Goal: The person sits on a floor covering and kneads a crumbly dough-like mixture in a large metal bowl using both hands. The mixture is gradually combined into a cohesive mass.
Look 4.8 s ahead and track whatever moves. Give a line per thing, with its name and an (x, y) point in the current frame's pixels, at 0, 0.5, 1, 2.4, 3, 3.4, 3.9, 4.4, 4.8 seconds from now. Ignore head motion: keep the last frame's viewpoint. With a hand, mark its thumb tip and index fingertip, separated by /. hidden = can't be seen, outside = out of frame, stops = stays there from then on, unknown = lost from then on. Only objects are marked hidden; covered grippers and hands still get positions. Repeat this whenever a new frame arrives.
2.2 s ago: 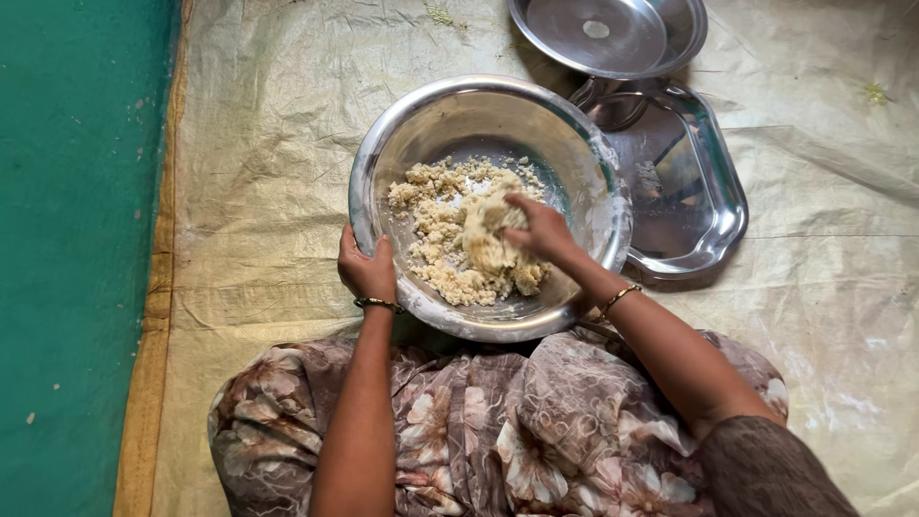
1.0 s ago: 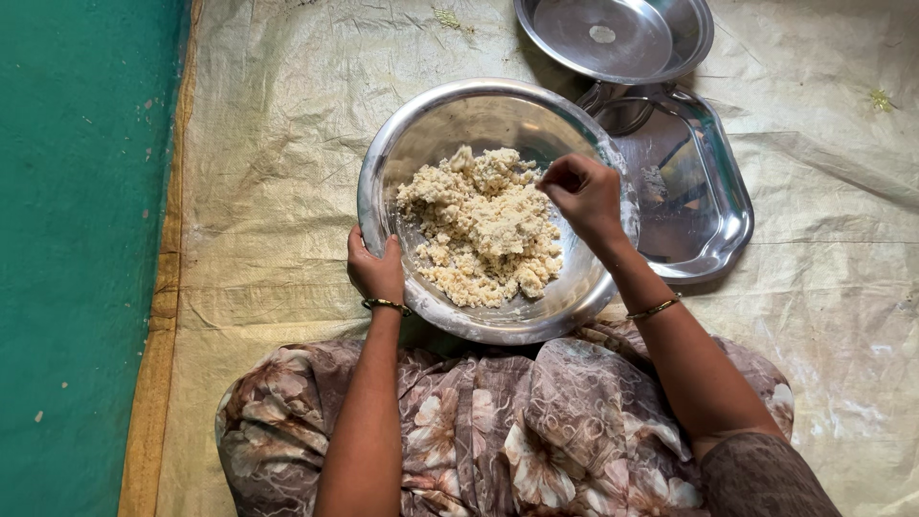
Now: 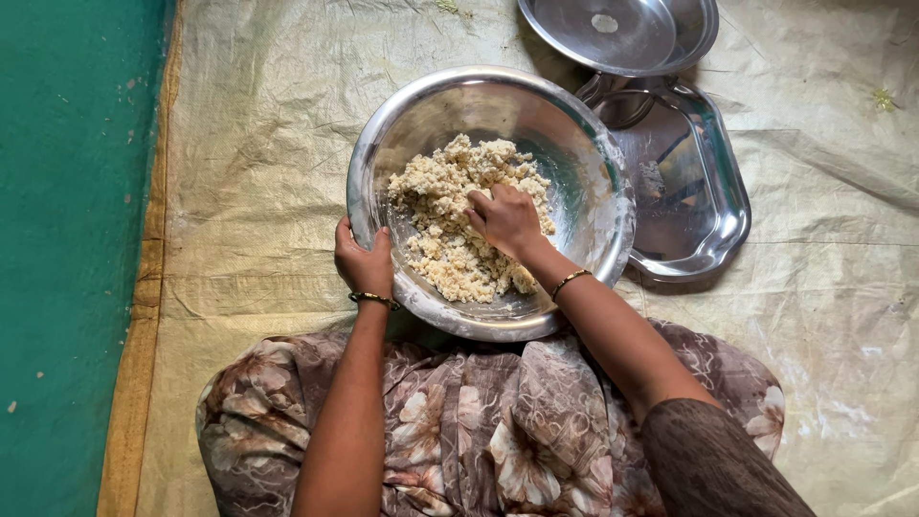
crumbly pale dough: (470, 218) (468, 220) (468, 217) (504, 232) (487, 240) (480, 236) (487, 238) stops
right hand: (464, 210)/(474, 202) (492, 189)/(503, 184) (502, 212)/(488, 212) (432, 285)/(431, 268) (507, 269)/(495, 248) (497, 241)/(515, 199) (468, 230)/(475, 188) (458, 190)/(459, 149) (496, 145)/(510, 127)

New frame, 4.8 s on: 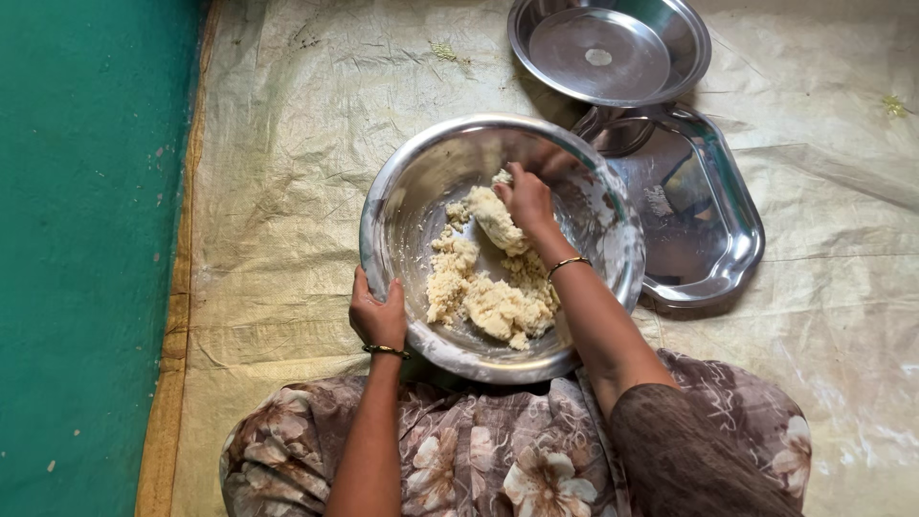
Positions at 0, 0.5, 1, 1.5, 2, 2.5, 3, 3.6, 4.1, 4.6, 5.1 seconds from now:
right hand: (495, 184)/(508, 166) (514, 200)/(519, 187) (435, 233)/(454, 197) (486, 343)/(474, 292) (537, 253)/(541, 230) (545, 237)/(547, 237) (534, 255)/(534, 241) (508, 273)/(513, 247) (545, 212)/(539, 212) (533, 247)/(534, 218) (530, 246)/(535, 214)

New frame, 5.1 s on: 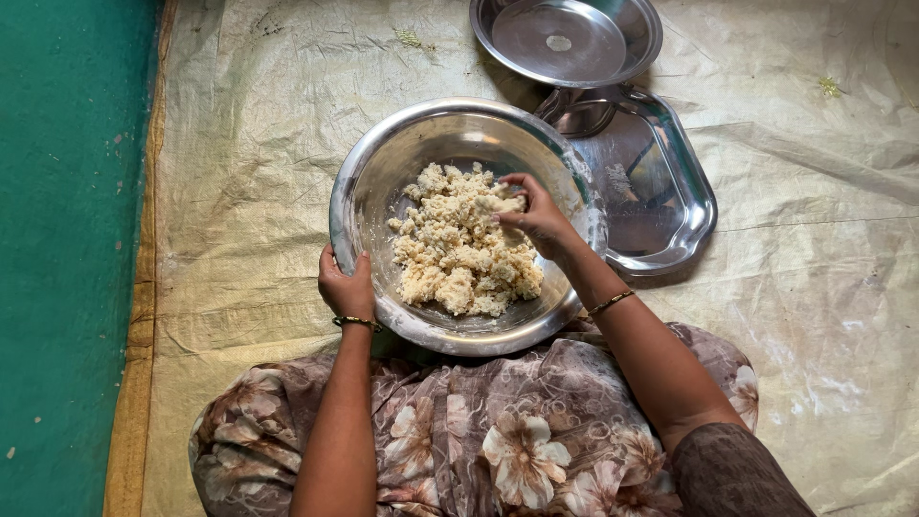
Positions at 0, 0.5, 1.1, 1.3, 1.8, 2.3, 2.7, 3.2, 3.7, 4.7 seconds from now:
left hand: (364, 253)/(343, 244) (364, 254)/(343, 244) (363, 250)/(318, 233) (399, 241)/(378, 219) (434, 239)/(434, 228) (427, 240)/(425, 236) (416, 242)/(416, 221) (429, 242)/(427, 226) (549, 320)/(537, 254) (367, 255)/(308, 228)
right hand: (497, 217)/(502, 187) (490, 205)/(489, 204) (501, 215)/(494, 192) (474, 227)/(467, 212) (455, 232)/(449, 218) (478, 223)/(469, 212) (477, 220)/(466, 214) (474, 219)/(463, 217) (526, 184)/(466, 182) (429, 281)/(393, 273)

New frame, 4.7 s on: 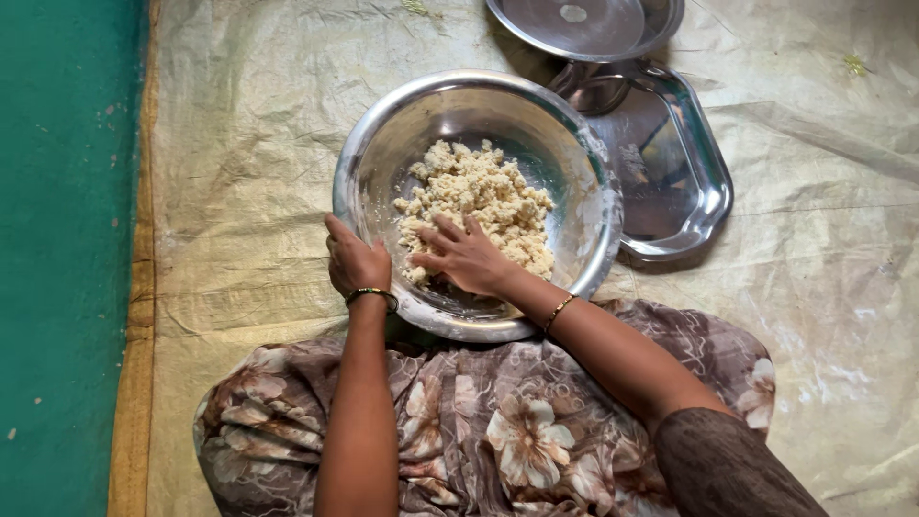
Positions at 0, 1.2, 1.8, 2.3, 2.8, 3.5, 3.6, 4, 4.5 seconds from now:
crumbly pale dough: (475, 215) (474, 220) (481, 228) (489, 231) (498, 217) (489, 217) (486, 219) (467, 218) (477, 216)
right hand: (442, 265)/(406, 257) (456, 149)/(465, 121) (394, 245)/(385, 220) (479, 300)/(461, 285) (506, 230)/(509, 202) (502, 240)/(522, 198) (491, 266)/(514, 207) (464, 274)/(455, 230) (506, 206)/(514, 192)

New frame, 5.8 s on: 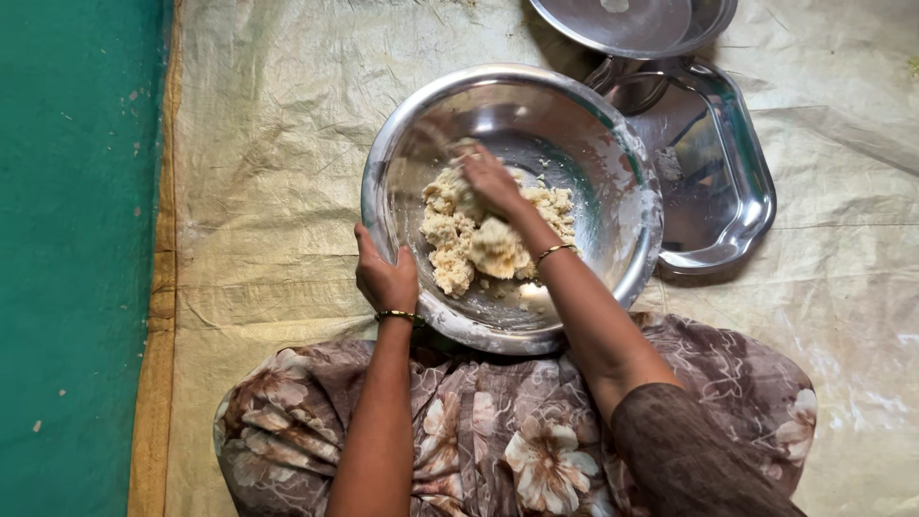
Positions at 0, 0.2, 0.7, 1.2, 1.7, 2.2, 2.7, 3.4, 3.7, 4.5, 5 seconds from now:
large steel mixing bowl: (511, 208) (509, 209) (502, 218) (507, 225) (501, 214) (484, 192) (494, 212) (497, 211) (496, 211) (501, 208) (503, 207)
crumbly pale dough: (491, 223) (496, 231) (504, 254) (493, 253) (490, 247) (481, 227) (485, 239) (488, 242) (488, 242) (490, 232) (486, 231)
right hand: (470, 157)/(469, 148) (415, 215)/(408, 198) (493, 311)/(476, 268) (492, 304)/(483, 264) (526, 245)/(520, 206) (518, 266)/(540, 220) (497, 301)/(505, 287) (551, 209)/(551, 180) (533, 206)/(530, 200) (441, 220)/(460, 217) (532, 150)/(510, 163)

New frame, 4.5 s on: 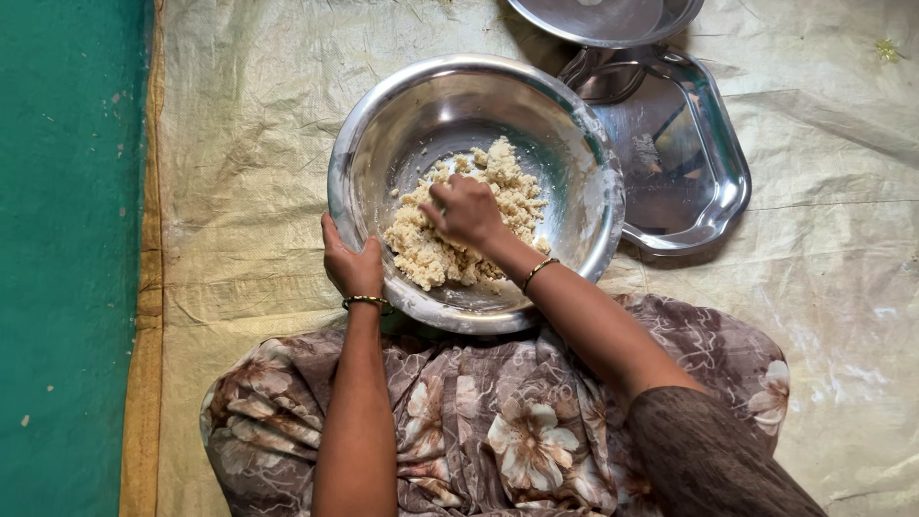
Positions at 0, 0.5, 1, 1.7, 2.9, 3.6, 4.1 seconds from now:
crumbly pale dough: (467, 218) (463, 217) (463, 212) (463, 209) (458, 208) (452, 211) (457, 199)
right hand: (418, 208)/(437, 205) (503, 135)/(484, 150) (463, 166)/(481, 133) (482, 161)/(483, 147) (444, 221)/(459, 188) (444, 266)/(451, 247) (488, 191)/(480, 169)

